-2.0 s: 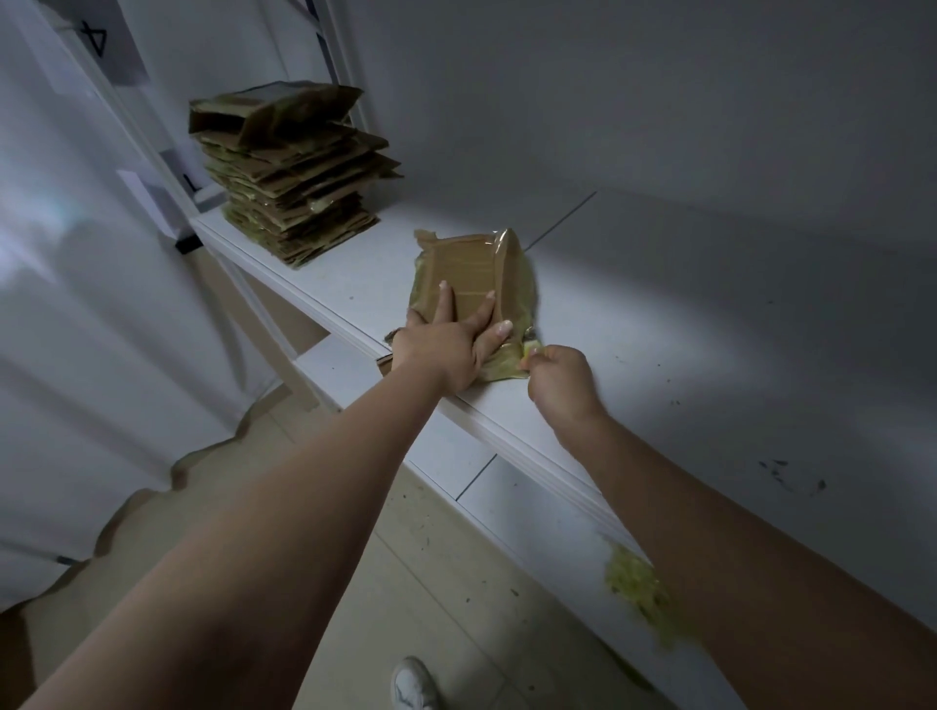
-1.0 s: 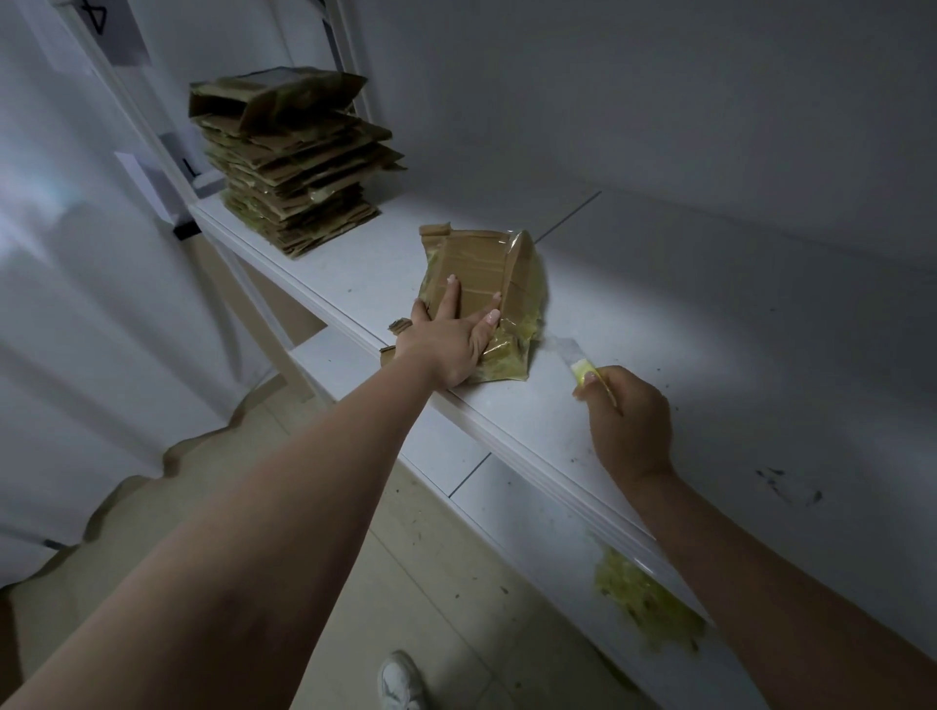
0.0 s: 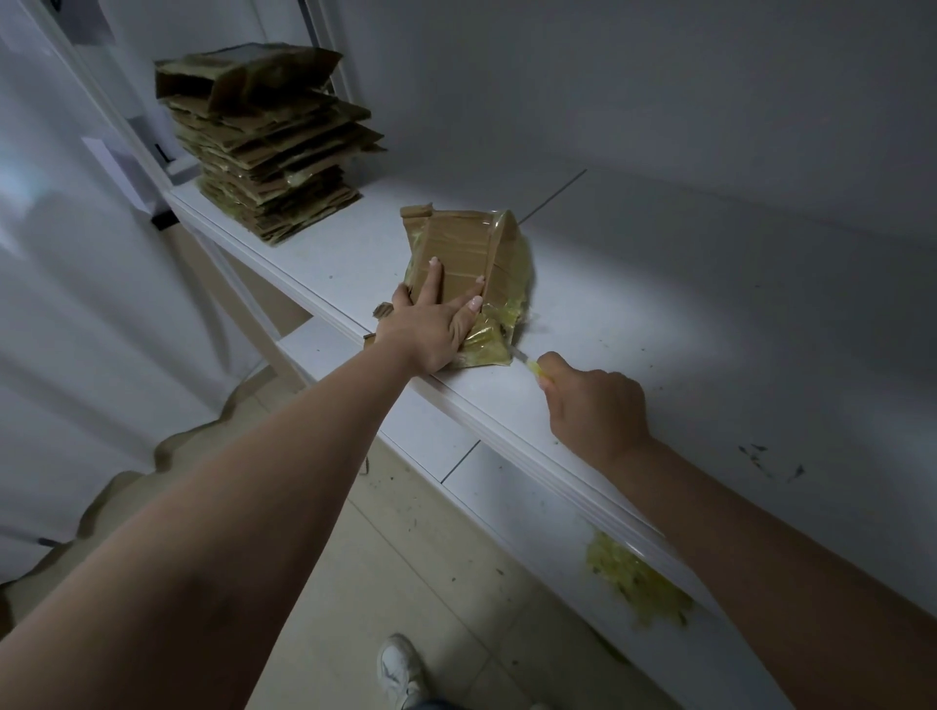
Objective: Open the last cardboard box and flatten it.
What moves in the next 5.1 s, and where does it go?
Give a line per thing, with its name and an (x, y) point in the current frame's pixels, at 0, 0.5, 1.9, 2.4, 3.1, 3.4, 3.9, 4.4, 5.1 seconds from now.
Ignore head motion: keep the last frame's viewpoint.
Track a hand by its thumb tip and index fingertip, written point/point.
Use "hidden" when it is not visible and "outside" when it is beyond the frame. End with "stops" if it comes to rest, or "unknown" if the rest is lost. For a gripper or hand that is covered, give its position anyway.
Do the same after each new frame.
small taped cardboard box: (461, 287) (494, 285) (496, 293) (493, 293) (488, 290) stops
yellow utility knife: (536, 369) (599, 335) (595, 345) (604, 343) (504, 373) (496, 368) (469, 352) (465, 355) (477, 364)
left hand: (481, 303)/(481, 279) (450, 328)/(494, 290) (485, 305)/(485, 278) (473, 318)/(472, 299) (470, 301)/(453, 306) (466, 302)/(448, 315) (469, 304)/(454, 309) (473, 307)/(465, 307) (466, 303)/(465, 290)
right hand: (550, 385)/(557, 385) (596, 341)/(588, 351) (612, 355)/(615, 355) (622, 351)/(612, 339) (523, 366)/(485, 338) (521, 364)/(490, 340) (492, 352)/(465, 319) (493, 358)/(472, 338) (509, 368)/(482, 360)

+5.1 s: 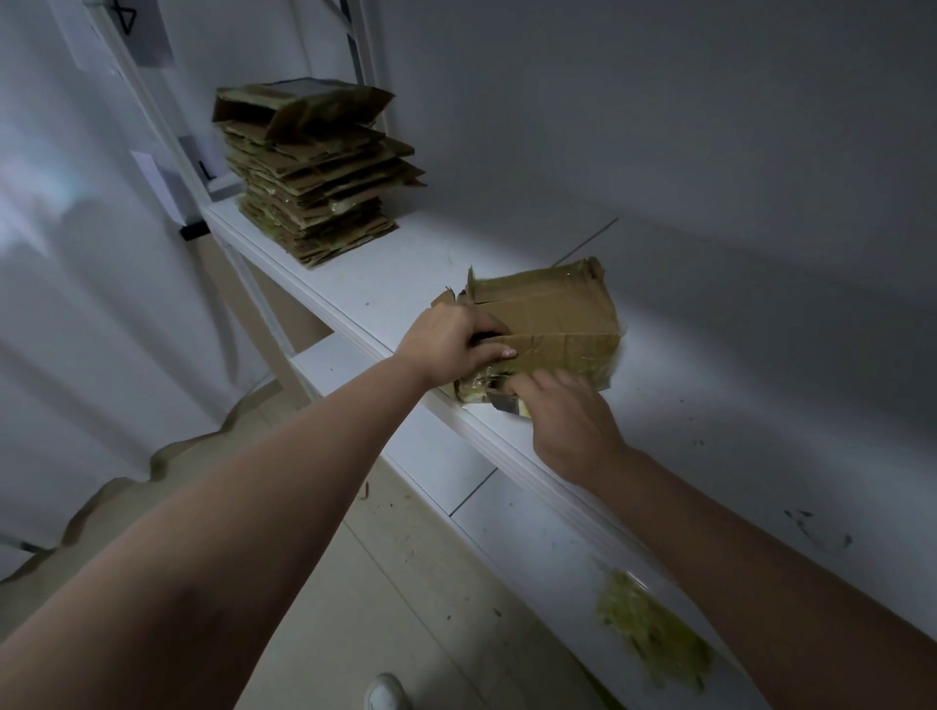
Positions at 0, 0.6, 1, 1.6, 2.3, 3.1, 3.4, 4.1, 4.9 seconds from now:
yellow utility knife: (518, 405) (527, 429) (562, 418) (549, 434) (628, 396) (643, 373) (619, 394) (571, 426) (630, 416)
left hand: (511, 343)/(508, 331) (512, 349)/(515, 329) (566, 358)/(554, 348) (554, 352)/(543, 346) (555, 358)/(540, 352) (553, 357)/(537, 353) (556, 357)/(543, 350) (541, 351)/(527, 346) (552, 407)/(554, 310)
right hand: (551, 412)/(522, 401) (559, 425)/(529, 397) (588, 410)/(563, 405) (586, 447)/(556, 425) (613, 407)/(641, 396) (636, 373)/(671, 373) (612, 397)/(608, 384) (613, 408)/(599, 414) (618, 397)/(606, 370)

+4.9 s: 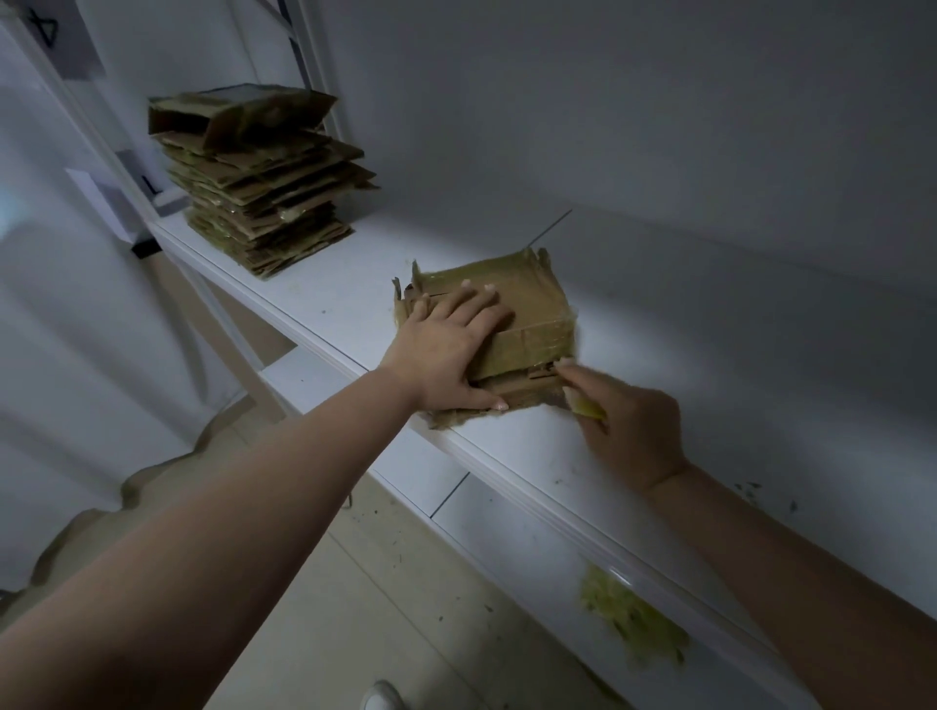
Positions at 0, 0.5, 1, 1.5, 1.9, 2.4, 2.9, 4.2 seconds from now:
yellow utility knife: (583, 404) (536, 340) (547, 364) (580, 314) (579, 294) (565, 311) (550, 334) (623, 326)
left hand: (509, 401)/(505, 305) (458, 390)/(445, 327) (464, 387)/(457, 338) (447, 325)/(427, 348) (415, 287)/(401, 319) (423, 323)/(410, 319) (457, 370)/(424, 326) (418, 262)/(422, 236)
right hand: (569, 387)/(558, 361) (531, 365)/(541, 304) (568, 384)/(565, 334) (554, 325)/(565, 324) (545, 299)/(582, 292) (549, 301)/(569, 308) (550, 349)/(568, 314) (604, 323)/(591, 317)

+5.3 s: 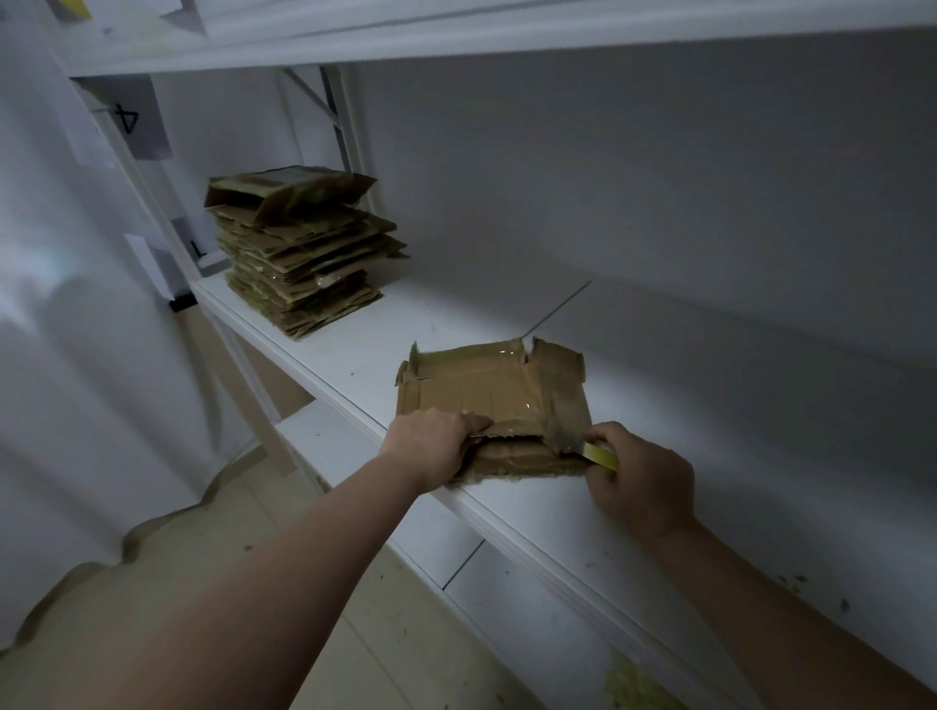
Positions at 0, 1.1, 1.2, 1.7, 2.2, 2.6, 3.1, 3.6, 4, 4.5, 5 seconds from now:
small taped cardboard box: (495, 408) (487, 423) (488, 423) (486, 429) (485, 426) (489, 425) (486, 423) (495, 443) (483, 400) (333, 335) (280, 174)
yellow utility knife: (597, 455) (522, 396) (515, 408) (513, 410) (506, 419) (508, 422) (550, 409) (545, 419) (549, 385) (411, 319) (349, 184)
left hand: (463, 428)/(494, 410) (477, 403)/(462, 366) (478, 401)/(462, 364) (483, 405)/(452, 369) (481, 418)/(453, 376) (472, 419)/(449, 383) (441, 421)/(402, 407) (473, 453)/(414, 399) (411, 363)/(378, 334) (260, 355)/(250, 327) (205, 179)/(201, 156)
right hand: (601, 462)/(591, 443) (521, 391)/(525, 384) (509, 403)/(518, 382) (496, 403)/(502, 367) (485, 416)/(488, 375) (496, 416)/(503, 381) (554, 425)/(562, 390) (547, 430)/(560, 406) (547, 401)/(557, 372) (402, 329)/(421, 294) (339, 192)/(350, 148)

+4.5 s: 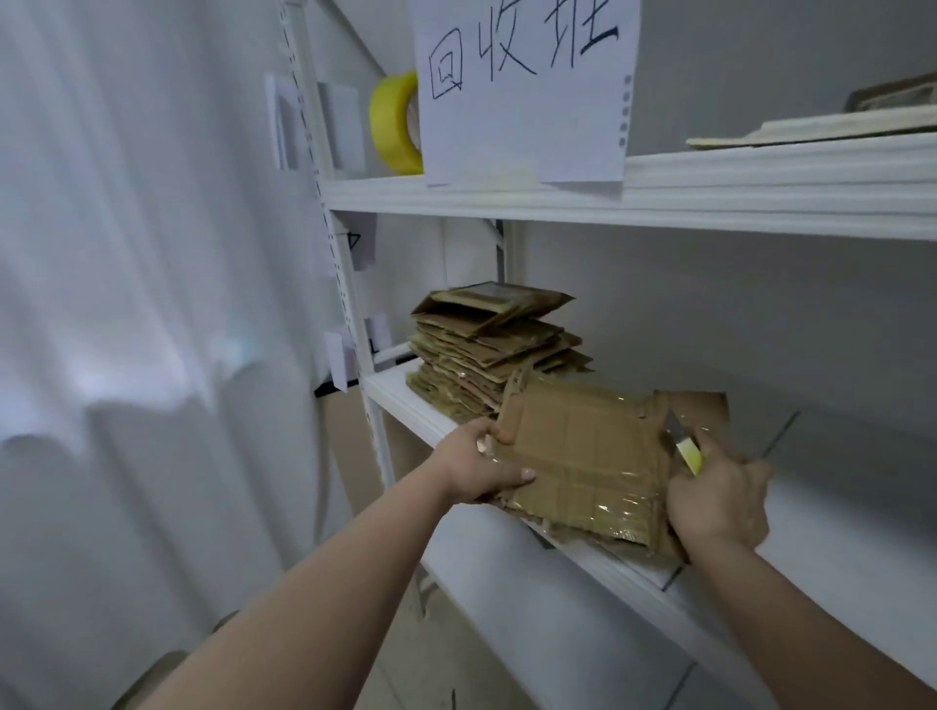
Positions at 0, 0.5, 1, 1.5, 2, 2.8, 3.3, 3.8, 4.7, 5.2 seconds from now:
small taped cardboard box: (603, 461) (556, 300) (477, 267) (488, 285) (488, 314) (495, 343) (490, 342) (485, 339) (557, 362) (559, 361)
yellow utility knife: (688, 451) (631, 313) (541, 271) (533, 287) (500, 329) (514, 346) (515, 343) (507, 341) (589, 366) (586, 367)
stack of flattened cardboard boxes: (490, 351) (490, 351) (490, 351) (490, 351) (490, 351) (490, 351) (490, 351) (450, 384) (496, 394) (499, 385)
left hand: (535, 477)/(512, 443) (475, 300)/(477, 280) (413, 252)/(415, 243) (437, 283)/(446, 279) (458, 295)/(469, 283) (487, 336)/(499, 316) (468, 312)/(479, 297) (452, 321)/(451, 342) (509, 327)/(510, 349) (540, 345)/(552, 327)
right hand: (682, 462)/(694, 425) (621, 319)/(632, 280) (533, 276)/(535, 257) (526, 288)/(541, 289) (499, 332)/(503, 313) (510, 346)/(521, 325) (511, 343)/(520, 324) (503, 338)/(514, 320) (583, 365)/(592, 343) (581, 363)/(588, 342)

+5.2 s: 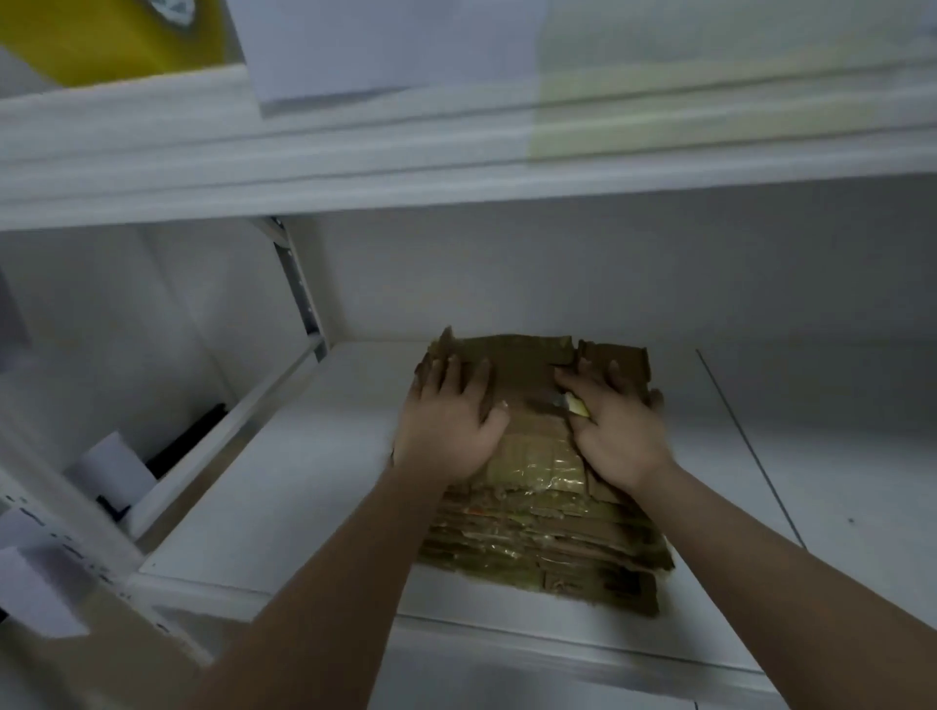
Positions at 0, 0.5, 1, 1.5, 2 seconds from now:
small taped cardboard box: (530, 410) (534, 417) (539, 383) (544, 402) (561, 404)
yellow utility knife: (574, 404) (582, 410) (660, 387) (735, 473) (806, 525)
left hand: (501, 399)/(485, 357) (531, 411)/(491, 357) (542, 373)/(510, 379) (543, 471)/(543, 427) (682, 488)/(682, 456)
right hand: (569, 402)/(554, 366) (571, 407)/(561, 373) (663, 392)/(650, 380) (733, 493)/(727, 497) (813, 556)/(820, 518)

